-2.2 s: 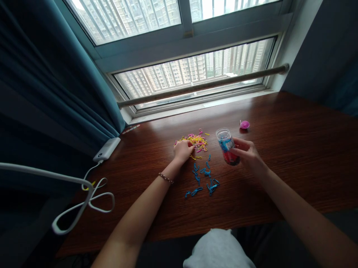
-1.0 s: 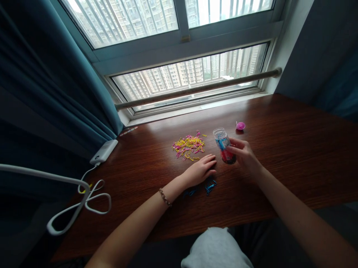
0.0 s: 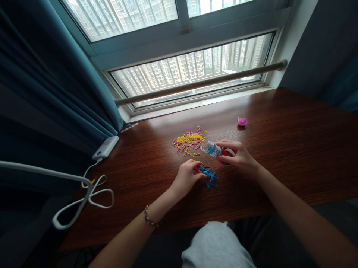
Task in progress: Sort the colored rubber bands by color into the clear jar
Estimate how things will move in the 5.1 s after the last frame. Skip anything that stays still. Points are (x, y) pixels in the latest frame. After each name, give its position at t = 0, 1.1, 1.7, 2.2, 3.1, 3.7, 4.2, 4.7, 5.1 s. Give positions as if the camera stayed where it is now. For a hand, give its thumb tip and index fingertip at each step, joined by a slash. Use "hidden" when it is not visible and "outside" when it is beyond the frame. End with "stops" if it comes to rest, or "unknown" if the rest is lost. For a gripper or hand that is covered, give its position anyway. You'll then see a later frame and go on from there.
clear jar with blue label: (217, 151) (212, 159) (213, 160) (208, 156) (164, 157) (173, 161) (178, 165) (176, 165) (170, 161)
bunch of blue rubber bands: (204, 171) (194, 161) (201, 160) (201, 155) hidden hidden hidden hidden hidden
bunch of blue rubber bands: (211, 180) (211, 180) (211, 180) (211, 180) (192, 173) (193, 166) (181, 164) (179, 164) hidden
left hand: (207, 176)/(204, 165) (193, 161)/(193, 159) (197, 160)/(195, 156) (193, 165)/(187, 148) (167, 162)/(160, 152) (176, 167)/(175, 157) (180, 171)/(180, 161) (180, 171)/(177, 160) (170, 164)/(167, 155)
right hand: (218, 158)/(212, 146) (215, 168)/(208, 156) (215, 169)/(207, 157) (213, 166)/(206, 153) (191, 178)/(191, 171) (196, 170)/(195, 169) (188, 161)/(187, 160) (186, 162)/(182, 146) (197, 152)/(195, 146)

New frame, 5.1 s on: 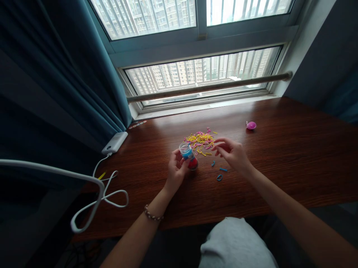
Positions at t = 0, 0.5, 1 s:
few leftover blue rubber bands: (220, 173) (219, 175) (213, 163)
right hand: (217, 149)/(214, 144) (220, 179)/(220, 178) (215, 164)/(213, 165)

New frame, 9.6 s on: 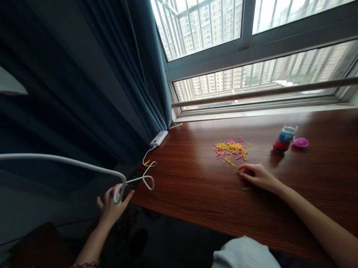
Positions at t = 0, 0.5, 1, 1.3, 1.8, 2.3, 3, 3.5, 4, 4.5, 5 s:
yellow rubber band: (230, 162) (230, 162) (230, 162) (231, 162) (236, 173) (242, 185) stops
yellow rubber band: hidden hidden hidden hidden hidden hidden (226, 153) (236, 173) stops
right hand: (242, 175)/(239, 173) (242, 174)/(239, 172) (241, 155)/(239, 156) (235, 164)/(237, 164) (240, 174)/(240, 173) (245, 155)/(244, 156) (246, 156)/(244, 157) (247, 155)/(246, 155) (246, 158)/(242, 157) (250, 155)/(247, 156) (250, 154)/(248, 152)

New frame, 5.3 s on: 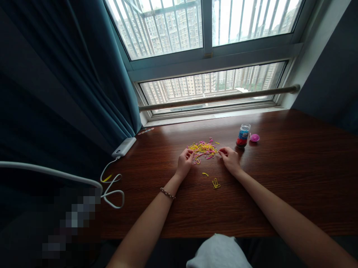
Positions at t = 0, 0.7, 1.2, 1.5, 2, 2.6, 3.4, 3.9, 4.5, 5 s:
yellow rubber band: (217, 153) (208, 167) (209, 180) stops
yellow rubber band: hidden hidden hidden hidden (198, 161) (202, 159) (216, 170) stops
yellow rubber band: hidden hidden hidden hidden hidden hidden hidden hidden (197, 153) (203, 162)
left hand: (194, 153)/(194, 154) (192, 151)/(193, 158) (189, 155)/(192, 152) (189, 156)/(191, 154) (189, 154)/(190, 156) (200, 157)/(200, 160) (198, 162)/(198, 162) (196, 156)/(196, 156) (196, 155)/(199, 154) (204, 161)/(205, 162)
right hand: (220, 152)/(218, 152) (213, 160)/(212, 162) (222, 148)/(223, 146) (220, 152)/(219, 148) (220, 152)/(218, 149) (220, 152)/(217, 150) (217, 153)/(215, 152) (216, 156)/(210, 155) (218, 154)/(215, 153) (217, 152)/(215, 154)

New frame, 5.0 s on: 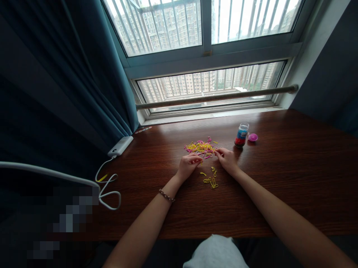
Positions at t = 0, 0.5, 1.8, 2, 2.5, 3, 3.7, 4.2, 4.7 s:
left hand: (202, 161)/(203, 162) (200, 159)/(203, 156) (184, 158)/(191, 155) (186, 157)/(189, 155) (190, 153)/(190, 151) (197, 155)/(198, 156) (193, 158)/(192, 158) (192, 154)/(192, 156) (203, 161)/(204, 158)
right hand: (215, 152)/(213, 153) (215, 152)/(213, 152) (215, 152)/(213, 154) (215, 152)/(213, 154) (215, 152)/(212, 152) (213, 155)/(208, 155) (212, 156)/(209, 159) (215, 150)/(215, 144) (220, 146)/(219, 143)

